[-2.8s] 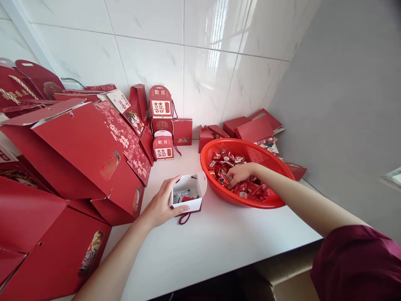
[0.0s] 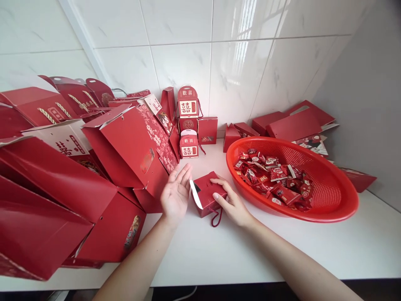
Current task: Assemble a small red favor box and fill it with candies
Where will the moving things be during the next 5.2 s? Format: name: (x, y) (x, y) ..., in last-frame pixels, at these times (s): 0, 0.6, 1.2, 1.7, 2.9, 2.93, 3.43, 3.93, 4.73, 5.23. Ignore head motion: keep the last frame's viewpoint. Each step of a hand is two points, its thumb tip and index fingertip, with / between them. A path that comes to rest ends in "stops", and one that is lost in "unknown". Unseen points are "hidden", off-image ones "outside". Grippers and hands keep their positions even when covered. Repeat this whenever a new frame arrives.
small red favor box with cord handle: (207, 194) (206, 194) (198, 183) (195, 171) (188, 130) stops
left hand: (179, 179)/(182, 163) (212, 197)/(211, 178) (208, 190)/(202, 170) (206, 175)/(197, 160) (196, 130)/(189, 120) (196, 130)/(189, 120) (198, 127)/(196, 118) (197, 126)/(195, 118) (212, 172)/(206, 162) unknown
right hand: (215, 194)/(211, 182) (216, 194)/(210, 185) (215, 197)/(209, 184) (217, 191)/(214, 184) (216, 192)/(211, 181) (216, 192)/(211, 181) (215, 194)/(210, 184) (214, 195)/(209, 185) (247, 200)/(234, 193) unknown

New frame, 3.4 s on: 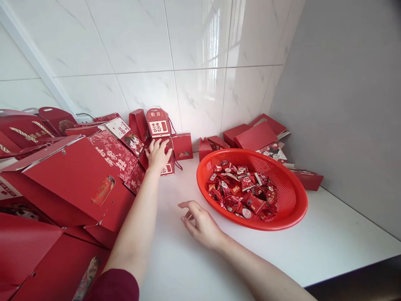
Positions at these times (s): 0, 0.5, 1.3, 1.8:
left hand: (170, 148)/(168, 140) (169, 146)/(167, 139) (189, 191)/(184, 180) unknown
right hand: (185, 219)/(179, 208) (184, 220)/(179, 210) (203, 227)/(191, 220) unknown

